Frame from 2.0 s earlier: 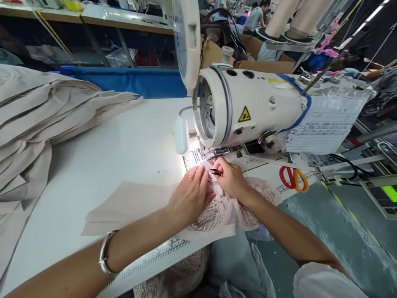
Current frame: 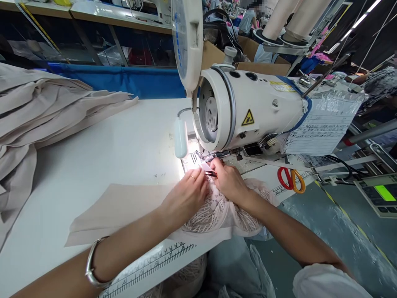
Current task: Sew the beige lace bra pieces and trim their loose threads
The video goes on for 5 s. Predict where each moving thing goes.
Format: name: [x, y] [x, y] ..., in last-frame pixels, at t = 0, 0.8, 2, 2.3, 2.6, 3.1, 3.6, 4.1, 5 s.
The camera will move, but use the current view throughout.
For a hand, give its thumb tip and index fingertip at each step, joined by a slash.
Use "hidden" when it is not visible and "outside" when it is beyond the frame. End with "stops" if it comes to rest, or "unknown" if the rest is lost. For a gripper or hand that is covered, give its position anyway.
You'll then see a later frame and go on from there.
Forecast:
beige lace bra: [225, 207] [215, 197] [208, 189] [208, 187] [207, 185] [209, 182] [212, 185] [210, 180] [203, 169]
black thread snips: [212, 174] [206, 170] [217, 177] [217, 175] [218, 175] [222, 174] [227, 182] [223, 175] [223, 173]
left hand: [207, 192]/[206, 178] [198, 181]/[201, 182] [204, 185]/[203, 183] [203, 186]/[202, 179] [202, 184]/[205, 173] [204, 184]/[203, 175] [206, 186]/[203, 178] [204, 182]/[202, 172] [193, 176]/[201, 173]
right hand: [215, 174]/[209, 169] [213, 167]/[206, 170] [222, 176]/[206, 166] [220, 174]/[205, 167] [219, 172]/[204, 168] [223, 167]/[212, 166] [227, 171]/[212, 174] stops

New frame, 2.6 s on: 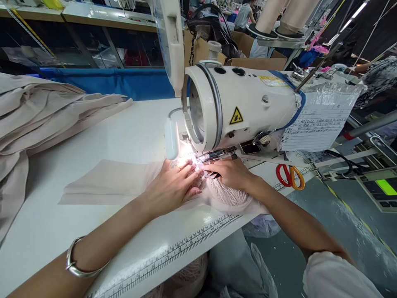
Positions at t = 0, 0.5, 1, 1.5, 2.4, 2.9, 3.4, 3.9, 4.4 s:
beige lace bra: [203, 185] [206, 182] [208, 185] [206, 180] [199, 169] [196, 167] stops
black thread snips: [215, 175] [219, 173] [224, 182] [219, 175] [220, 172] [218, 173] [218, 170] [218, 164] hidden
left hand: [198, 185]/[201, 174] [200, 185]/[199, 175] [201, 187]/[199, 179] [199, 183]/[198, 173] [189, 177]/[197, 174] [184, 172]/[197, 171] [185, 170]/[195, 170] [185, 168]/[194, 169] [206, 188]/[201, 175]
right hand: [216, 172]/[201, 168] [220, 167]/[209, 166] [224, 170]/[208, 174] [222, 167]/[204, 167] [223, 170]/[204, 165] [224, 169]/[205, 164] [219, 167]/[210, 162] [211, 169]/[214, 164] [210, 162]/[214, 163]

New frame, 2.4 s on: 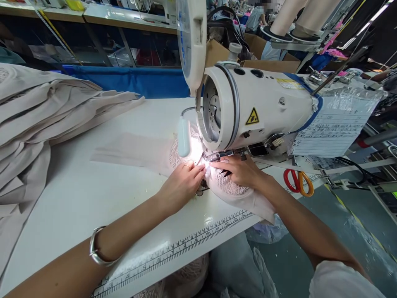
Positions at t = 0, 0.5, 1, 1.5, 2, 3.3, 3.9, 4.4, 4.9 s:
black thread snips: [226, 173] [225, 173] [225, 170] [225, 164] hidden hidden [226, 164] [224, 172] [223, 172]
left hand: [196, 175]/[204, 173] [192, 170]/[204, 170] [193, 169]/[202, 169] [193, 166]/[201, 168] [212, 187]/[208, 174] [205, 184]/[211, 172] [203, 182]/[208, 169] [201, 181]/[207, 169] [192, 176]/[205, 167]
right hand: [229, 171]/[211, 164] [231, 170]/[212, 164] [225, 168]/[217, 162] [217, 169]/[220, 165] [217, 162]/[221, 163] unknown

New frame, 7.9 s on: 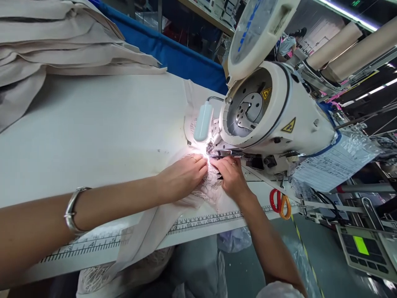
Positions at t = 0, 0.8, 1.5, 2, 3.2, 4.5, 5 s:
beige lace bra: [202, 163] [202, 164] [200, 164] [199, 162] [194, 150] [192, 146] [189, 142]
black thread snips: [220, 176] [218, 179] [219, 179] [218, 178] [222, 181] [222, 182] [224, 184]
left hand: [203, 175]/[204, 174] [200, 173]/[202, 175] [203, 174]/[202, 174] [206, 172]/[204, 171] [195, 172]/[203, 170] [201, 169]/[204, 168] [197, 173]/[207, 175]
right hand: [223, 168]/[210, 164] [221, 168]/[208, 166] [221, 168]/[210, 169] [221, 167]/[213, 172] [221, 169]/[209, 166] [220, 170]/[208, 169] [216, 170]/[210, 170]

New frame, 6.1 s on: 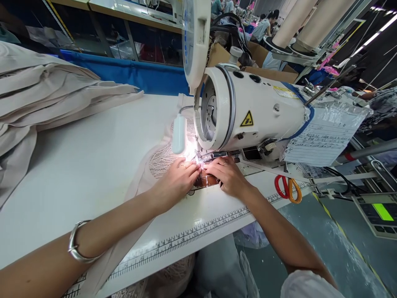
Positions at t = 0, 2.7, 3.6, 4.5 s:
beige lace bra: [177, 151] [165, 134] stops
beige lace bra: hidden outside [178, 228] [170, 228]
black thread snips: hidden hidden [202, 210] [176, 226]
right hand: [215, 172]/[206, 175] [183, 296]/outside [186, 208]/[190, 215] [174, 219]/[178, 228]

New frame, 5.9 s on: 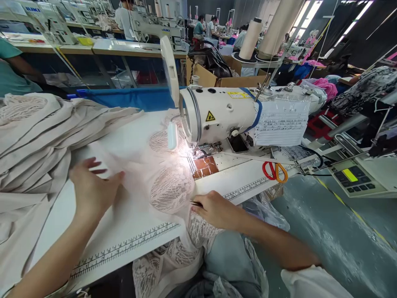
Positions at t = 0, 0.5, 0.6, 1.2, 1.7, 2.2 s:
beige lace bra: [180, 211] [209, 190] [209, 187] [207, 188] [208, 189] [211, 193]
black thread snips: [197, 204] [209, 171] [205, 163] [202, 158] [203, 161] [204, 164]
left hand: [124, 169]/[102, 159] [203, 190]/[210, 178] [201, 183]/[207, 178] [199, 193]/[209, 188] [203, 193]/[210, 188] [200, 183]/[199, 169]
right hand: [193, 208]/[197, 216] [214, 169]/[213, 176] [206, 163]/[203, 166] [196, 160]/[199, 157] [199, 162]/[200, 162] [199, 165]/[202, 165]

